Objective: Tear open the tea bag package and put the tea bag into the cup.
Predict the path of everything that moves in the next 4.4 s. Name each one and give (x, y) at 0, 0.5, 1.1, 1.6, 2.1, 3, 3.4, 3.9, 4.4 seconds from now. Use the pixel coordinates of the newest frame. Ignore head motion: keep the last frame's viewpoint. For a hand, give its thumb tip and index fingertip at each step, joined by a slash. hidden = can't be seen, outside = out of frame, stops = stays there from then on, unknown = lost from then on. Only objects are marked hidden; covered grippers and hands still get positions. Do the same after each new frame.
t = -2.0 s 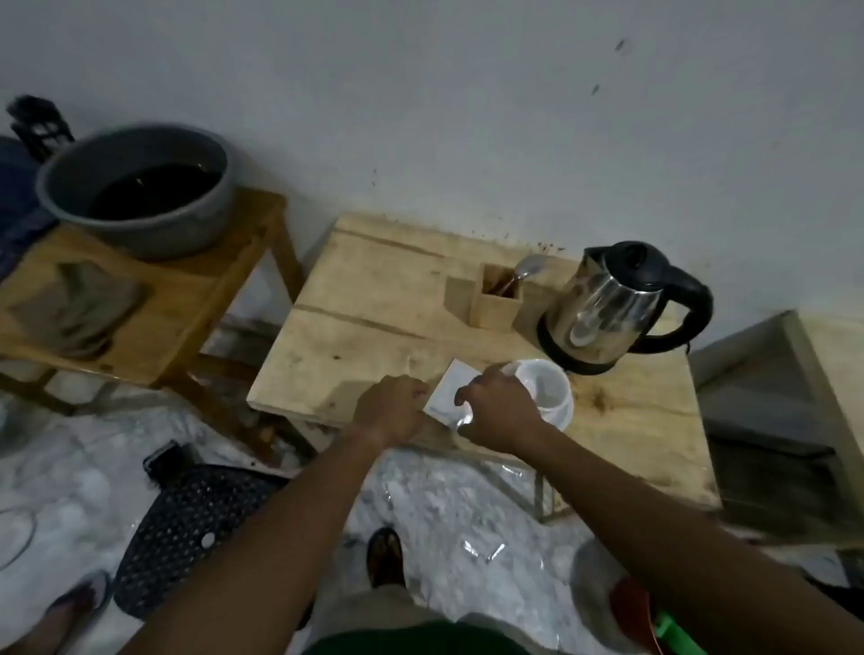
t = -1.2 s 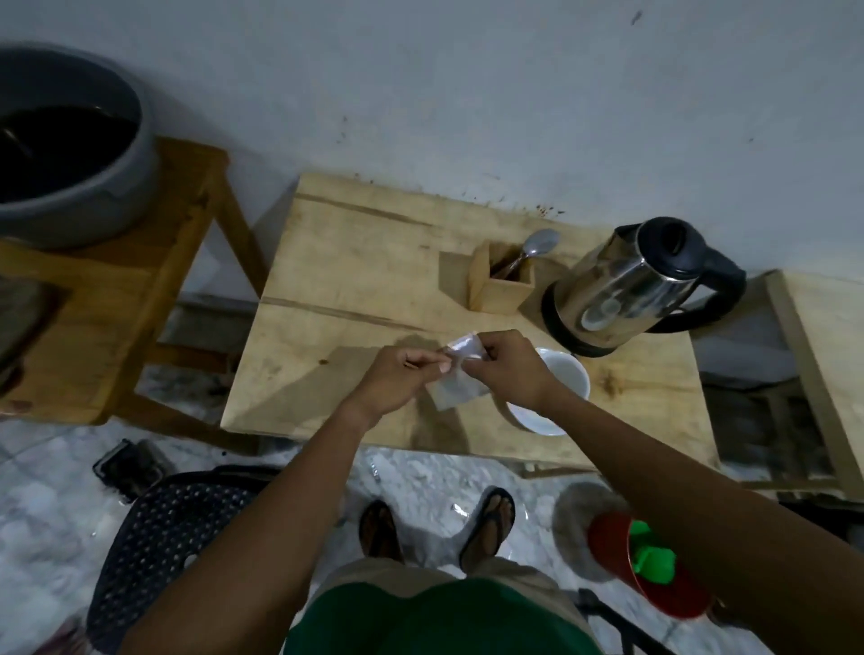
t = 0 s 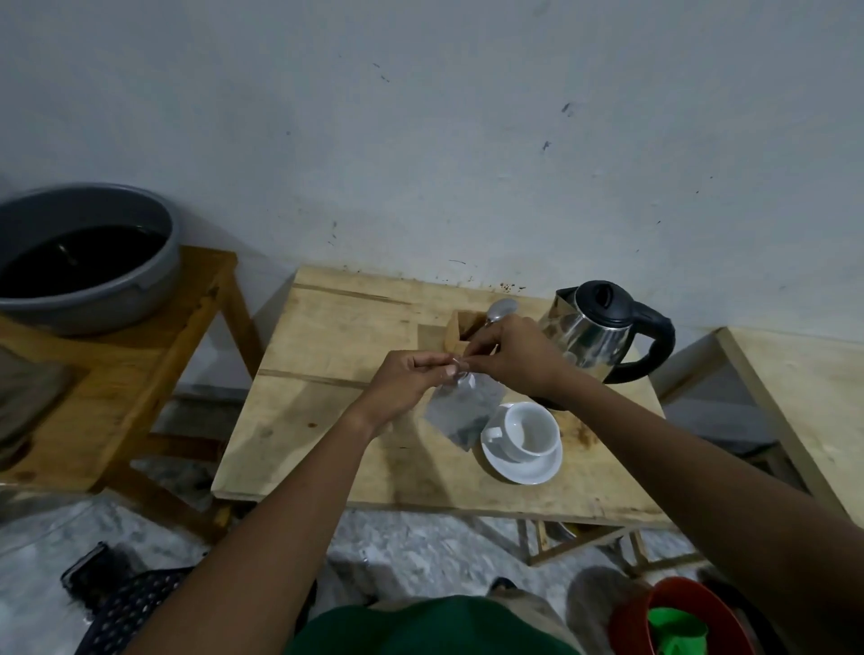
silver foil tea packet: (463, 409) (462, 394) (462, 394) (457, 381) (434, 377) (445, 373) (486, 379) (540, 410) (554, 403)
small foil strip: hidden hidden hidden hidden hidden hidden (523, 364) (567, 396) (588, 390)
left hand: (454, 369)/(460, 359) (462, 352)/(467, 350) (470, 350)/(478, 353) (471, 345)/(476, 347) (448, 338)/(452, 340) (454, 347)/(458, 352) (493, 358)/(492, 366) (533, 388)/(536, 394) (560, 379)/(562, 385)
right hand: (461, 361)/(464, 362) (475, 352)/(470, 348) (481, 344)/(477, 343) (478, 346)/(473, 346) (468, 341)/(466, 343) (479, 340)/(473, 340) (546, 375)/(540, 367) (603, 409)/(597, 404) (628, 411)/(621, 402)

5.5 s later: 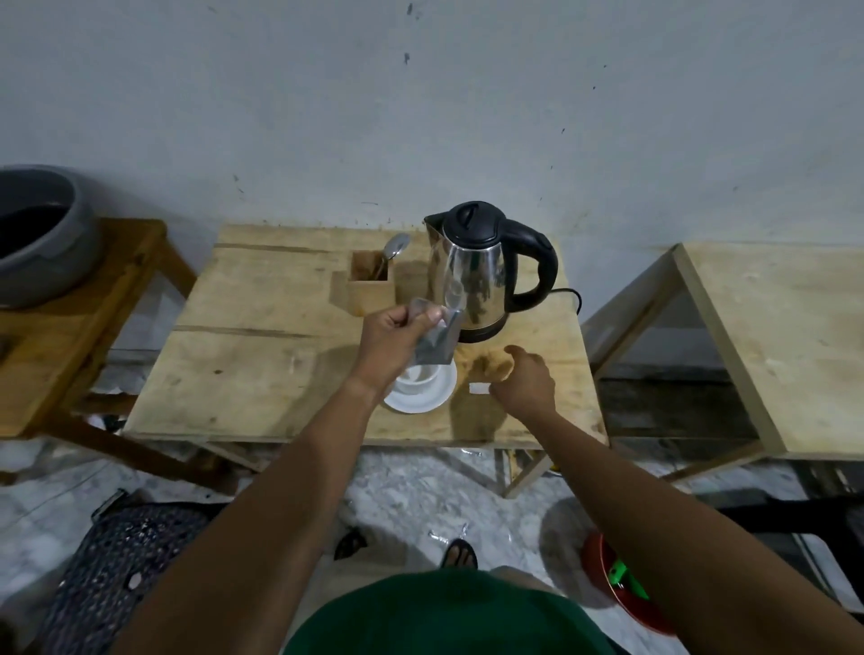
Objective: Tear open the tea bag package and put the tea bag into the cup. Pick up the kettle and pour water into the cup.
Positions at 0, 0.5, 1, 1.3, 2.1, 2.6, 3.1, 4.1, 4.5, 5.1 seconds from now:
silver foil tea packet: (435, 334) (466, 335) (430, 357) (416, 352) (426, 344) (435, 355) (439, 351) (473, 356) (484, 387) (482, 390)
left hand: (437, 314)/(438, 320) (452, 347)/(448, 329) (383, 381)/(384, 354) (375, 371)/(380, 359) (382, 368)/(383, 366) (384, 369)/(378, 362) (378, 364)/(374, 358) (384, 367)/(377, 360) (387, 369)/(388, 366) (385, 364)/(376, 351)
right hand: (493, 387)/(504, 354) (478, 358)/(471, 350) (455, 345)/(445, 350) (414, 341)/(418, 348) (422, 341)/(429, 352) (421, 344)/(428, 357) (430, 348)/(437, 353) (471, 358)/(475, 358) (486, 381)/(502, 377) (496, 283)/(506, 264)

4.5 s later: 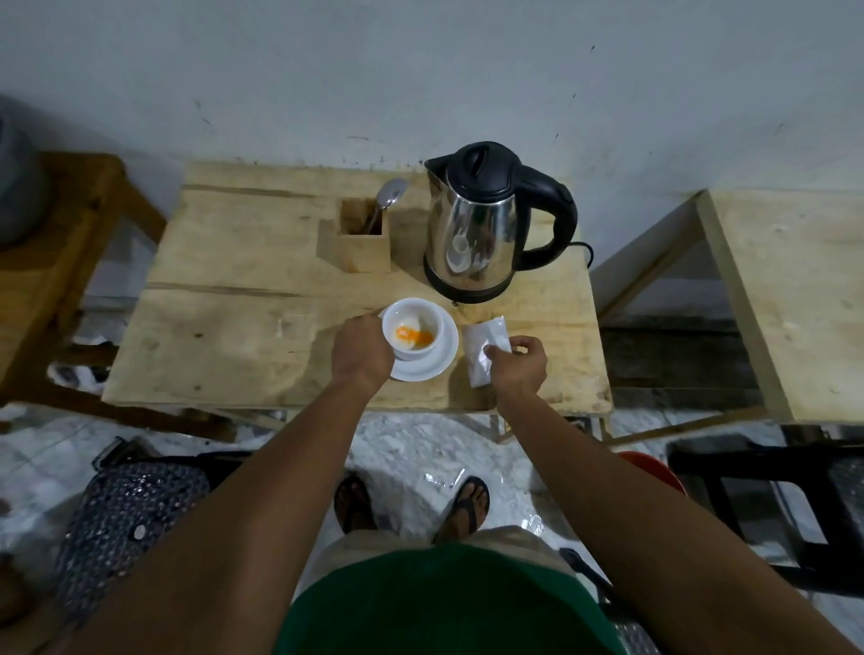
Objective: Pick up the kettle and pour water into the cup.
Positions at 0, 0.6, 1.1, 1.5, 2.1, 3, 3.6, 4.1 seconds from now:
steel electric kettle with black handle: (478, 223) (478, 223) (477, 226) (477, 224) (504, 223) (508, 325) (513, 327) (523, 332)
left hand: (383, 337)/(384, 333) (381, 332)/(371, 317) (377, 323)/(371, 310) (379, 324)/(370, 312) (380, 330)/(369, 321) (370, 340)/(371, 331) stops
right hand: (490, 348)/(508, 344) (508, 245)/(520, 222) (520, 160)/(536, 203) (510, 154)/(540, 209) (558, 149)/(577, 216) (513, 250)/(578, 299) (497, 256)/(566, 293) (509, 263)/(580, 301)

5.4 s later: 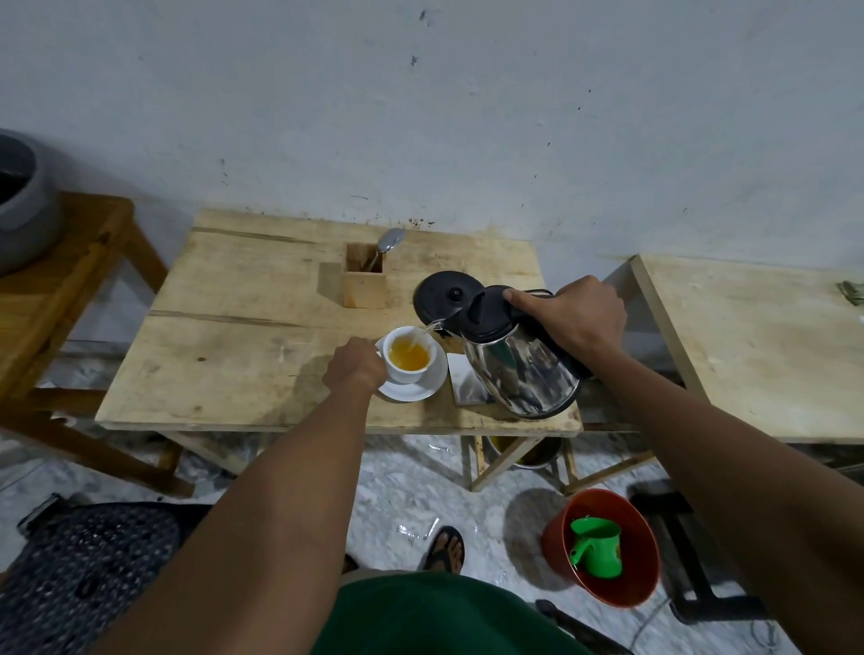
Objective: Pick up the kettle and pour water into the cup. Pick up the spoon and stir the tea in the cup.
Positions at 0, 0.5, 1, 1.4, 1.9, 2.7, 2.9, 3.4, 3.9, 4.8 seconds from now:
steel electric kettle with black handle: (512, 352) (511, 350) (509, 347) (510, 344) (495, 301) (468, 266) (468, 264) (464, 267) (467, 259) (467, 259)
left hand: (378, 359)/(372, 350) (380, 356)/(373, 349) (382, 357)/(368, 355) (380, 357)/(366, 354) (382, 358)/(372, 355) (378, 362)/(370, 361) (377, 363)/(362, 365) (380, 361)/(367, 362) (383, 354)/(371, 357) (380, 357)/(369, 365)
right hand: (504, 287)/(558, 323) (504, 284)/(555, 322) (502, 281)/(553, 318) (511, 271)/(558, 314) (539, 228)/(555, 283) (521, 208)/(525, 254) (517, 205)/(525, 250) (512, 212)/(519, 254) (437, 257)/(445, 253) (388, 234)/(399, 239)

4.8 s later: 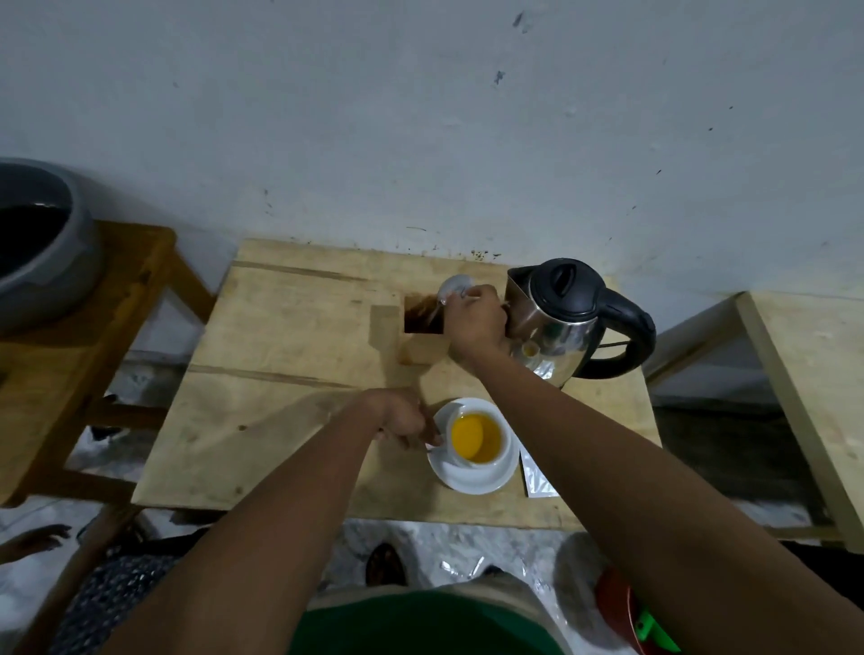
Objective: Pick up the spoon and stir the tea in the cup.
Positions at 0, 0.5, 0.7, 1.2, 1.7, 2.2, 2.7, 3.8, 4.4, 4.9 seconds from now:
metal spoon: (445, 301) (439, 300) (439, 301) (509, 301) (502, 435) (509, 450) (508, 447) (500, 424) (501, 424) (511, 440)
left hand: (443, 445)/(428, 446) (443, 441)/(433, 438) (445, 440)/(434, 437) (442, 445)/(430, 441) (440, 437)/(430, 449) (441, 439)/(438, 443) (443, 443)/(437, 448) (441, 436)/(441, 429) (441, 436)/(441, 435) (442, 436)/(440, 435)
right hand: (456, 291)/(466, 293) (449, 301)/(448, 318) (441, 298)/(447, 319) (522, 287)/(516, 303) (522, 443)/(517, 451) (521, 445)/(523, 425) (525, 446)/(517, 432) (520, 418)/(510, 411) (523, 422)/(514, 414) (536, 442)/(530, 438)

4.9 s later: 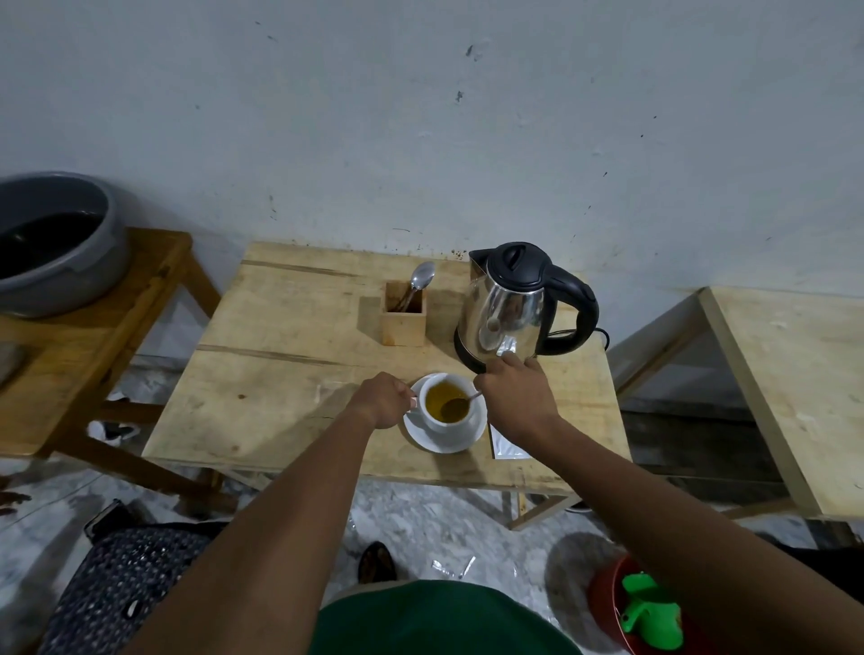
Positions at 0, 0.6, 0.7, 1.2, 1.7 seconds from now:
metal spoon: (473, 397) (471, 411) (473, 414) (481, 422) (517, 428)
right hand: (494, 399)/(489, 396) (494, 421)/(473, 404) (501, 427)/(479, 409) (524, 458)/(506, 443) (522, 456)/(519, 450)

